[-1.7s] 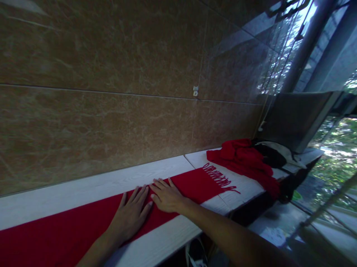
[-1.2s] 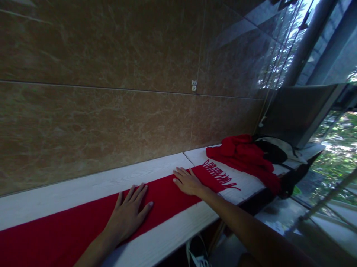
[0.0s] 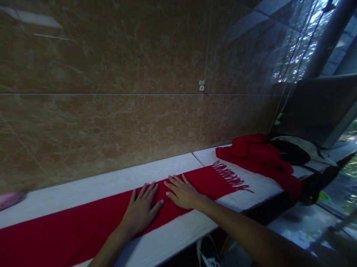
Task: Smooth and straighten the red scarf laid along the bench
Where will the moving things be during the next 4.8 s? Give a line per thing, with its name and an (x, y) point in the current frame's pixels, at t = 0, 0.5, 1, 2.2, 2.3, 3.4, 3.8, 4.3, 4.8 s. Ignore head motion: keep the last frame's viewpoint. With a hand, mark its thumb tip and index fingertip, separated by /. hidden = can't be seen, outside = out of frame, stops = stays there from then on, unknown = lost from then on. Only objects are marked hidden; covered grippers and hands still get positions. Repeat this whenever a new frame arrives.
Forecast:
long red fringed scarf: (106, 221) (76, 234) (88, 230) (78, 233) (77, 234) (77, 236) (81, 234) (85, 232) (84, 238)
left hand: (162, 201)/(157, 186) (143, 209)/(139, 192) (64, 226)/(67, 210) outside outside (47, 233)/(51, 215) unknown
right hand: (165, 194)/(164, 184) (176, 189)/(174, 178) (178, 189)/(176, 178) (183, 188)/(179, 179) (184, 188)/(180, 179) (169, 196)/(168, 183) (167, 197)/(167, 184) (173, 197)/(171, 183) (172, 199)/(169, 186)

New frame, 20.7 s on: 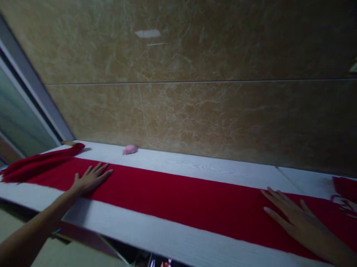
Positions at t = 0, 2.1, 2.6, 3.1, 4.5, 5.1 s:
long red fringed scarf: (156, 194) (188, 198) (182, 199) (180, 199) (177, 190) (182, 193)
right hand: (266, 210)/(260, 192) (257, 209)/(254, 189) (261, 214)/(257, 193) (260, 217)/(252, 208) (242, 240)/(243, 246) (257, 237)/(244, 222)

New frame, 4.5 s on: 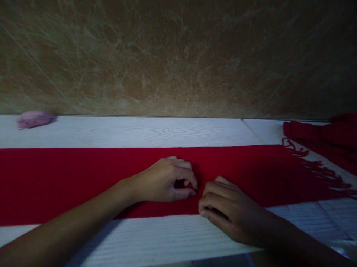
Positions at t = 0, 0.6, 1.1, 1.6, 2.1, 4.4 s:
long red fringed scarf: (106, 174) (117, 175) (128, 171) (146, 167) (157, 164) (167, 169)
left hand: (194, 192)/(195, 192) (200, 207)/(195, 191) (200, 208)/(214, 212) (207, 217)/(224, 194) (197, 211)/(211, 185) unknown
right hand: (200, 210)/(200, 214) (217, 199)/(205, 186) (220, 210)/(208, 188) (242, 195)/(230, 165) (270, 169)/(263, 151) outside/(354, 194)

